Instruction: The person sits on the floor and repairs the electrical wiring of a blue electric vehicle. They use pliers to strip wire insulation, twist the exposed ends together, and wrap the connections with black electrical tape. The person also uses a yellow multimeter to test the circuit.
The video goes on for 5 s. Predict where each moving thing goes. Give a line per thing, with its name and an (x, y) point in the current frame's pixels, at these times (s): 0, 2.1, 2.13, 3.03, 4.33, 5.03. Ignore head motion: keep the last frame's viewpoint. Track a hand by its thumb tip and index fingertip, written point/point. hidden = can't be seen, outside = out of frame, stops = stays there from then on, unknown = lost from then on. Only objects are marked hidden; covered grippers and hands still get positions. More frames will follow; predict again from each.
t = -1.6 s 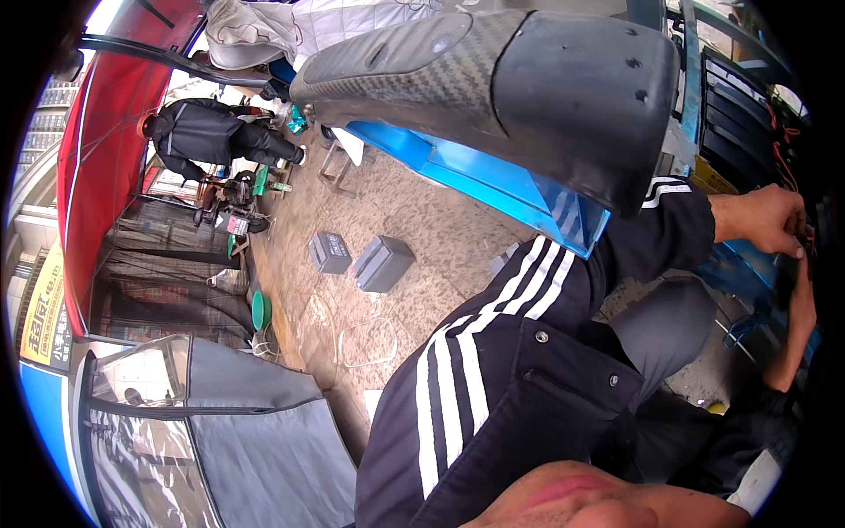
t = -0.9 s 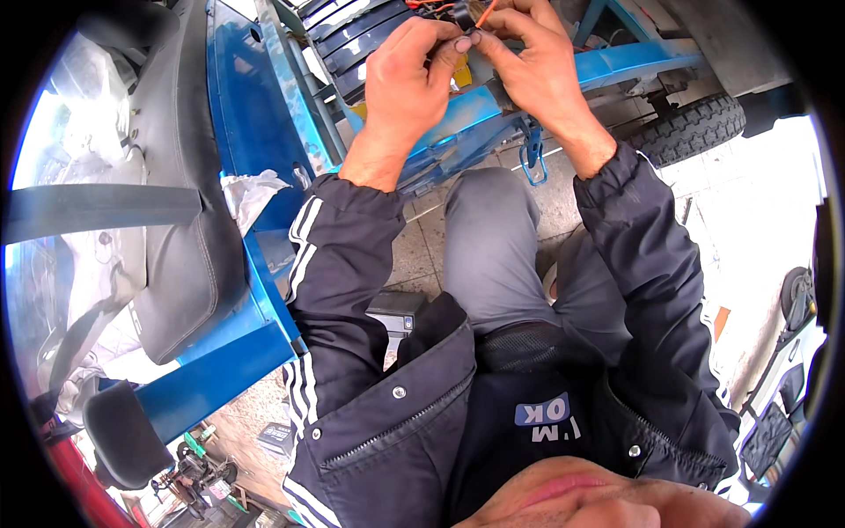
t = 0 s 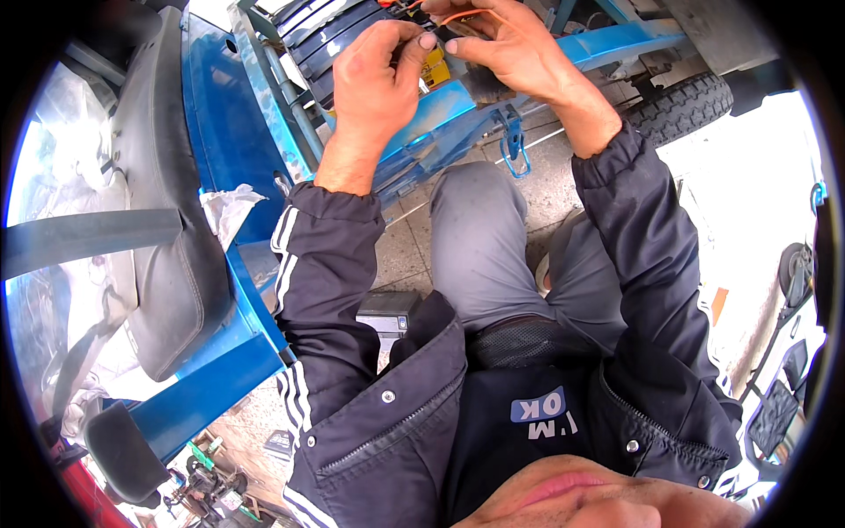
orange electrical wire: (462, 15) hidden hidden hidden hidden (335, 27)
black electrical tape roll: hidden (444, 26) (439, 24) (436, 62) hidden hidden
left hand: (433, 37)/(421, 34) (433, 24)/(430, 2) (432, 20)/(434, 2) (407, 28)/(417, 31) (404, 39)/(403, 37) (336, 27)/(336, 17)
right hand: (451, 41)/(433, 1) (451, 3)/(452, 16) (453, 1)/(454, 15) (427, 13)/(448, 24) (429, 34)/outside (681, 209)/(680, 201)

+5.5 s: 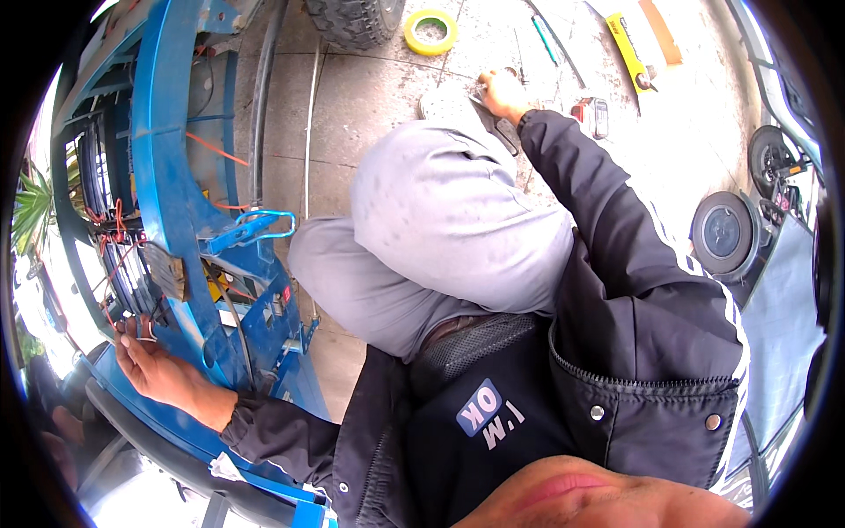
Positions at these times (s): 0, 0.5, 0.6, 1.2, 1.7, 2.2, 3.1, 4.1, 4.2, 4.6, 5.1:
orange electrical wire: (111, 321) (111, 313) (109, 313) hidden hidden (117, 317) (83, 311) (99, 311) (104, 310) (162, 338) (162, 345)
left hand: (125, 340)/(121, 325) (130, 332)/(113, 331) (128, 335)/(112, 334) (128, 352)/(127, 343) (114, 360)/(111, 340) (132, 330)/(126, 309) (92, 305)/(89, 299) (105, 309)/(104, 311) (107, 310)/(103, 312) (115, 275)/(108, 270) (126, 284)/(108, 293)
right hand: (489, 90)/(483, 83) (498, 88)/(498, 60) (477, 79)/(472, 56) (422, 73)/(423, 63) (356, 52)/(344, 70) (60, 291)/(77, 300) (82, 300)/(68, 314) (107, 290)/(83, 308) (113, 293)/(91, 292) (118, 221)/(105, 213) (126, 234)/(117, 261)

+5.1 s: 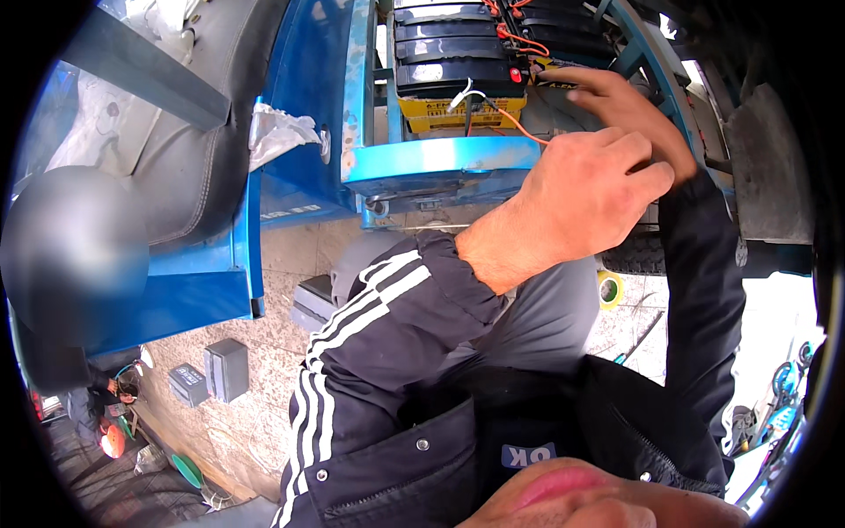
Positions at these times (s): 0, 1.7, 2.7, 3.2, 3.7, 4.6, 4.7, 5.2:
orange electrical wire: (520, 127) (480, 104) (479, 87) hidden hidden (618, 137) (622, 157) (620, 176)
small metal wire terminal: hidden hidden hidden hidden (644, 149) (634, 171) (640, 177) (640, 190)
left hand: (644, 191)/(657, 184) (556, 114)/(552, 105) (570, 96)/(562, 89) (602, 90)/(587, 86) (626, 121)/(616, 115) (614, 139)/(615, 131) (621, 150)/(624, 141) (619, 175)/(618, 163)
right hand: (568, 89)/(544, 63) (504, 102)/(520, 96) (520, 104)/(524, 104) (648, 127)/(632, 103) (647, 154)/(651, 133) (643, 177)/(641, 142) (647, 185)/(648, 154) (646, 197)/(659, 175)

